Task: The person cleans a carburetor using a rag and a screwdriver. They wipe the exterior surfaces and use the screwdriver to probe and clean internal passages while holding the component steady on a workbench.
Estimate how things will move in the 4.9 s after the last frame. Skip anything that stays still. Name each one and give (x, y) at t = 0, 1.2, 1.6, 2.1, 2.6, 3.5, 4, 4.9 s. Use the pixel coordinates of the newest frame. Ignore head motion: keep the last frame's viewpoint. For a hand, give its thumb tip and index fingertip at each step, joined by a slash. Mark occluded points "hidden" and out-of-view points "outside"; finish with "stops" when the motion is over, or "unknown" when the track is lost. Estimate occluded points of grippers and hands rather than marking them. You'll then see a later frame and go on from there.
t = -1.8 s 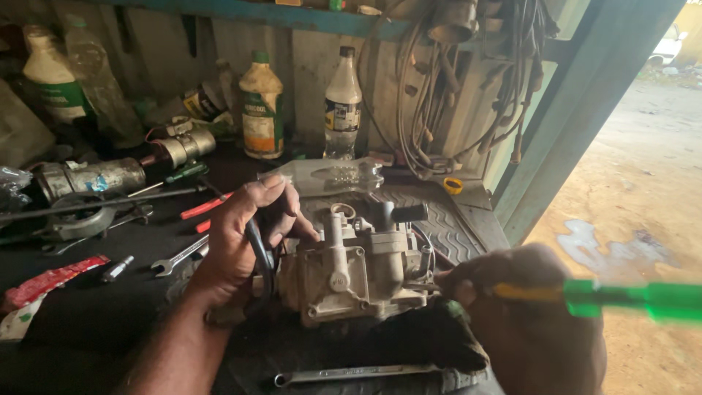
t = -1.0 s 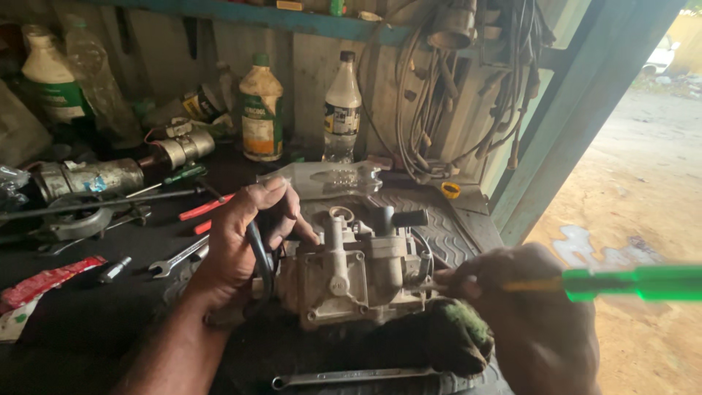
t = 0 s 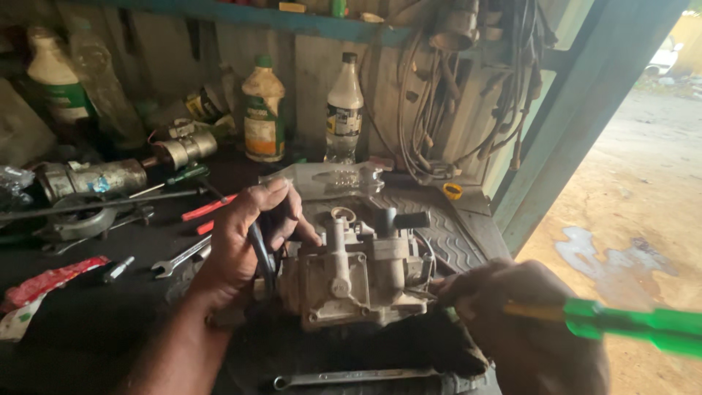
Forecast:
grey metal carburetor: (352, 274) (340, 282) (331, 279) (332, 278) (334, 273) (337, 291) (339, 300) (337, 306)
green-handled screwdriver with yellow shaft: (568, 315) (560, 293) (550, 363) (547, 362) (521, 378) (539, 332) (536, 339) outside
dirty green rag: (441, 342) hidden (453, 312) stops
left hand: (276, 185)/(295, 216) (279, 203)/(305, 206) (271, 204)/(297, 207) (270, 204)/(297, 208) (271, 201)/(296, 205) (276, 207)/(301, 209) (278, 210)/(303, 212) (280, 212)/(306, 211)
right hand: (475, 296)/(484, 303) (446, 307)/(448, 297) (438, 337)/(447, 327) (437, 330)/(448, 326) (426, 326)/(422, 314) (434, 338)/(437, 332) (432, 350)/(439, 341) (430, 360)/(439, 354)

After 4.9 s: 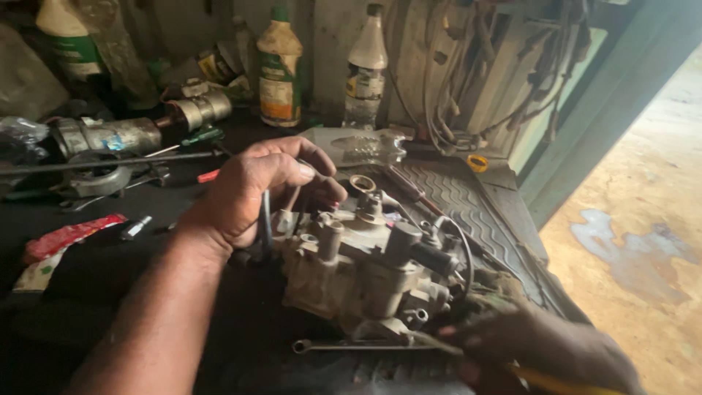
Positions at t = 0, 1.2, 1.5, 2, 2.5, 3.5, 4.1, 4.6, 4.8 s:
grey metal carburetor: (362, 274) (367, 264) (368, 261) (366, 266) (368, 263) (367, 253) (370, 260) (369, 254) (375, 249)
green-handled screwdriver with yellow shaft: (554, 382) (588, 365) (597, 353) (601, 366) (619, 340) (604, 327) (604, 357) (583, 379) (557, 378)
left hand: (302, 169)/(329, 170) (302, 162)/(327, 162) (302, 160)/(326, 160) (304, 164)/(326, 165) (302, 164)/(327, 164) (298, 158)/(323, 159) (302, 161)/(324, 163) (298, 147)/(322, 160) (299, 157)/(325, 164)
right hand: (462, 336)/(473, 330) (460, 344)/(471, 346) (465, 329)/(481, 323) (478, 327)/(486, 324) (514, 312)/(519, 313) (504, 317)/(504, 317) (485, 311)/(498, 317) (481, 312)/(493, 317) (475, 321)/(454, 305)

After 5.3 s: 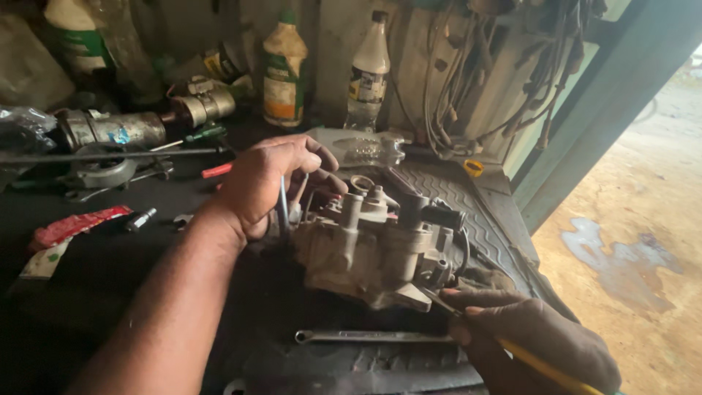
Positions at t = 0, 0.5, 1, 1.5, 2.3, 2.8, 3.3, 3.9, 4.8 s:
green-handled screwdriver with yellow shaft: (543, 368) (545, 362) (536, 372) (543, 354) (527, 351) (493, 357) (511, 354) (518, 365) (532, 367)
right hand: (457, 309)/(461, 307) (473, 310)/(489, 314) (477, 324)/(487, 324) (473, 319)/(476, 317) (452, 302)/(467, 302) (428, 298)/(442, 303) (437, 310)/(449, 308) (436, 311)/(452, 312) (457, 322)/(470, 328)

